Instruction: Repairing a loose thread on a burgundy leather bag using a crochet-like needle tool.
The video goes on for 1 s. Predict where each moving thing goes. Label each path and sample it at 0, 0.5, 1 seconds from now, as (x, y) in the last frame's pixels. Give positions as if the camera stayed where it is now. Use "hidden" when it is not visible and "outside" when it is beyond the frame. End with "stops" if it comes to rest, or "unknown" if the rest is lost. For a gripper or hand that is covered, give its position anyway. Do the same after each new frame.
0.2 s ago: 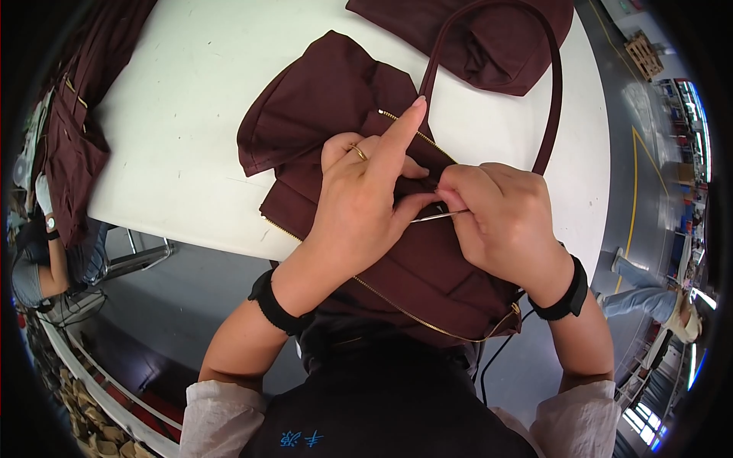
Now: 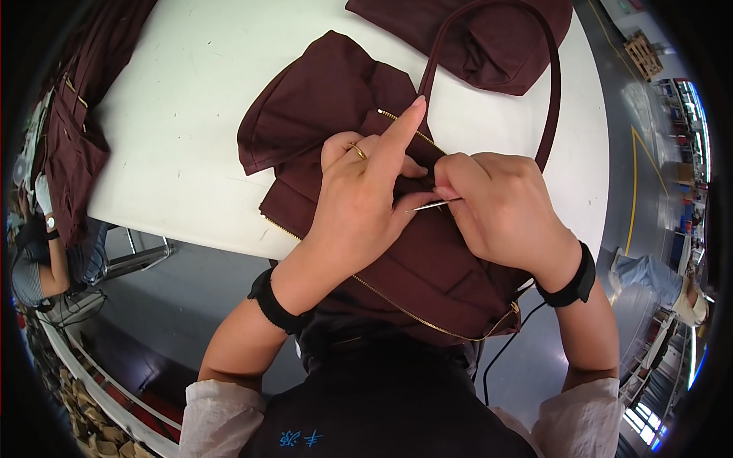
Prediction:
metal needle tool: (436, 205) (435, 231) (466, 206)

